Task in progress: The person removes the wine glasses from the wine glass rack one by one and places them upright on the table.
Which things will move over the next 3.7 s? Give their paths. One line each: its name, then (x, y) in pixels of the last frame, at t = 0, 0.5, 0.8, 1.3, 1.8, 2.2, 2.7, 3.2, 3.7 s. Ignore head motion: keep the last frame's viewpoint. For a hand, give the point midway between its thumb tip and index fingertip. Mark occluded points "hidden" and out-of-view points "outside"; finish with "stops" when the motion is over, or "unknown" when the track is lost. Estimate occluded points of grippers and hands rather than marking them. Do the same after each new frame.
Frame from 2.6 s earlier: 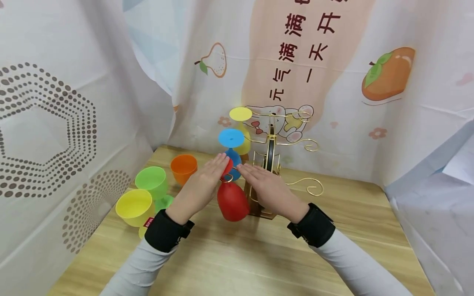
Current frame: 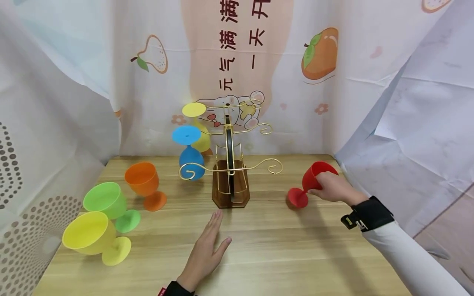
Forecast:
blue plastic wine glass: (190, 155) (190, 155) (190, 155) (190, 155) (189, 160) (190, 159) (202, 157) (178, 177) (197, 224)
left hand: (229, 227) (221, 229) (189, 203) (192, 124) (196, 135) (192, 130) (202, 130) (162, 155) (162, 209)
right hand: (317, 193) (314, 197) (316, 191) (214, 150) (205, 165) (205, 169) (206, 169) (208, 168) (237, 219)

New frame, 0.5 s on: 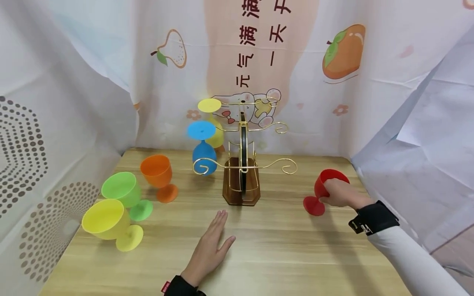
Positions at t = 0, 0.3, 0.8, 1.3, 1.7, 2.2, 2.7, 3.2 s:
blue plastic wine glass: (204, 150) (204, 150) (204, 150) (204, 157) (205, 156) (218, 154) (194, 174) (210, 221)
left hand: (233, 227) (203, 199) (208, 122) (212, 132) (207, 126) (218, 128) (178, 151) (177, 204)
right hand: (328, 201) (332, 195) (231, 149) (220, 163) (220, 167) (221, 167) (223, 166) (250, 219)

